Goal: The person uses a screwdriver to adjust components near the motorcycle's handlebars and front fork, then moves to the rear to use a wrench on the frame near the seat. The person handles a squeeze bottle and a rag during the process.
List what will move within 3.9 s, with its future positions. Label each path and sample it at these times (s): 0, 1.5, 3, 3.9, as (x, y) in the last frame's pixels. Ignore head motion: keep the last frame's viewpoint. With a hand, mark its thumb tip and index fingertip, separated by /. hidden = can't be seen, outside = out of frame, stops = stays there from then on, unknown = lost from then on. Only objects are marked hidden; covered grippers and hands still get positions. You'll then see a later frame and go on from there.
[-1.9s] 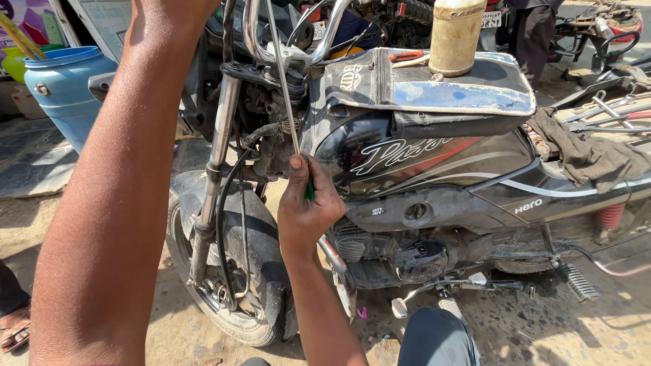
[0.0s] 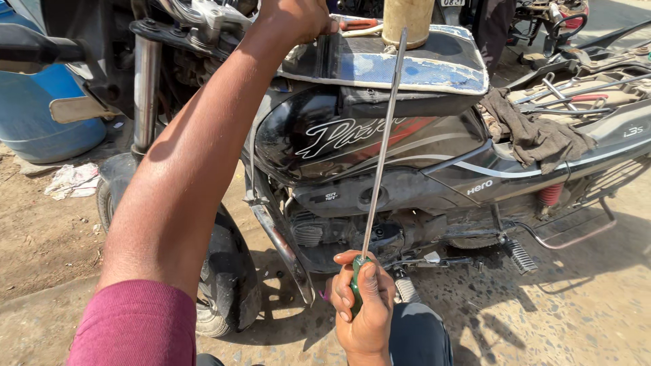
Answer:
long screwdriver with green handle: (379, 173) (254, 147) (177, 70) (169, 66)
right hand: (373, 262)/(340, 258) (270, 232)/(290, 203) (207, 149)/(177, 136) (177, 32)/(198, 19)

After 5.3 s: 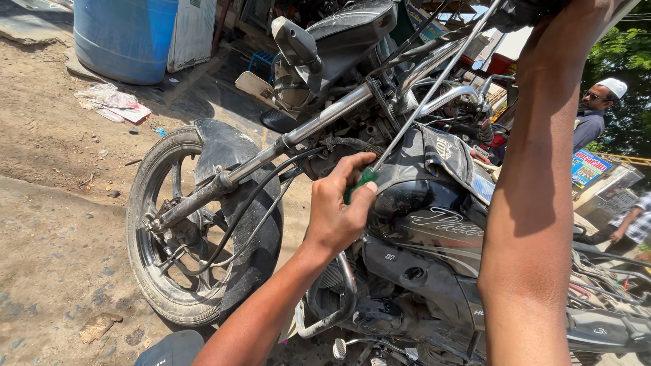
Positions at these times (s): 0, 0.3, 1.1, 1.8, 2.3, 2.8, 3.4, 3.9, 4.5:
long screwdriver with green handle: (412, 120) (401, 120) (393, 119) (405, 133) (399, 131) (402, 117) (364, 171) (358, 211) (349, 237)
left hand: (365, 181)/(366, 154) (358, 176)/(361, 164) (354, 171)/(363, 168) (363, 171)/(388, 176) (372, 173)/(383, 172) (362, 178)/(365, 172) (350, 225)/(349, 212) (346, 232)/(349, 219) outside
right hand: outside outside (588, 26)/(572, 24) (584, 33)/(566, 31) (579, 32)/(560, 30) unknown

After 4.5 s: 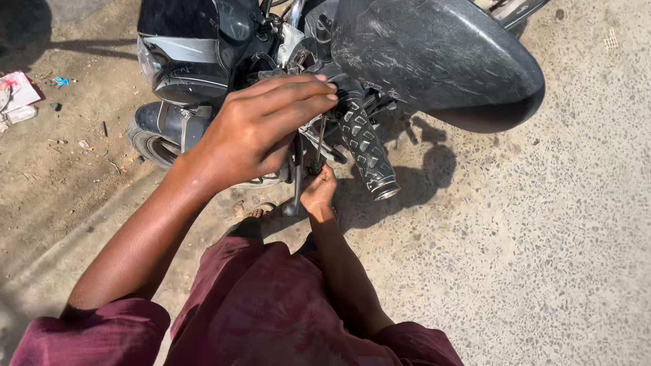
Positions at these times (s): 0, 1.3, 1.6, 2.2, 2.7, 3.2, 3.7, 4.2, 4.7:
long screwdriver with green handle: (320, 142) (340, 144) (324, 152) (323, 154) (323, 163) (327, 160) (326, 161) (323, 158) (346, 141)
left hand: (275, 128)/(313, 105) (362, 87)/(391, 103) (267, 114)/(275, 101) (309, 169)/(322, 157) (315, 172)/(330, 163) (321, 173)/(327, 165) (316, 169)/(327, 156) (302, 173)/(303, 161) (314, 96)/(348, 84)
right hand: (323, 158)/(316, 158) (336, 167)/(334, 159) (320, 155)/(308, 158) (323, 157)/(318, 149) (321, 164)/(318, 157) (327, 169)/(325, 164) (328, 167)/(321, 161) (312, 168)/(317, 163) (321, 157)/(325, 167)

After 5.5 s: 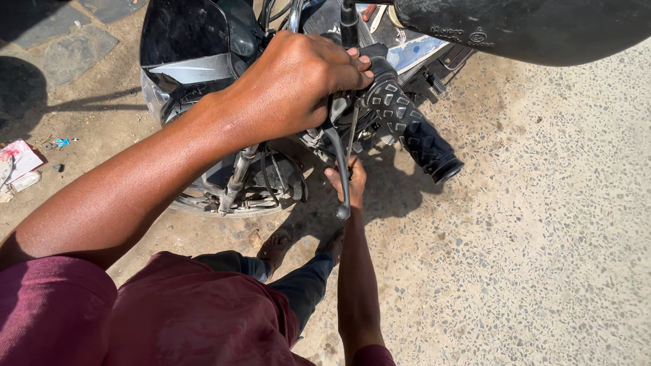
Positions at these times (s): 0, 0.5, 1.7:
right hand: (329, 167)/(341, 174) (320, 178)/(329, 179) (319, 173)/(329, 169)

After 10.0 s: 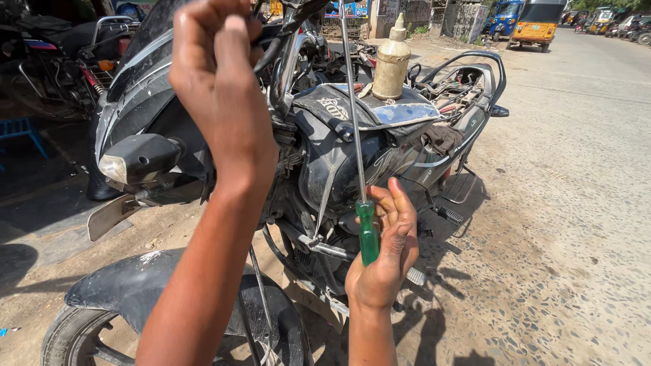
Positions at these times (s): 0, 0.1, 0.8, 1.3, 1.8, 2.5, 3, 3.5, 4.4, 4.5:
long screwdriver with green handle: (357, 137) (356, 139) (351, 141) (340, 141) (343, 135) (347, 142) (335, 114) (364, 133) (336, 132) (334, 133)
left hand: outside (326, 171)/(334, 157) (343, 191)/(342, 217) (383, 202)/(362, 217) (337, 183)/(352, 218) (389, 199)/(376, 218) (344, 121)/(332, 104) (383, 54)/(392, 30) (342, 51)/(344, 53) (344, 50)/(345, 54)
right hand: (404, 227)/(392, 186) (414, 233)/(398, 182) (421, 273)/(400, 194) (415, 222)/(368, 189) (363, 258)/(368, 196) (395, 244)/(374, 208) (343, 214)/(342, 190) (355, 213)/(361, 191) (333, 198)/(340, 177) (328, 199)/(335, 178)

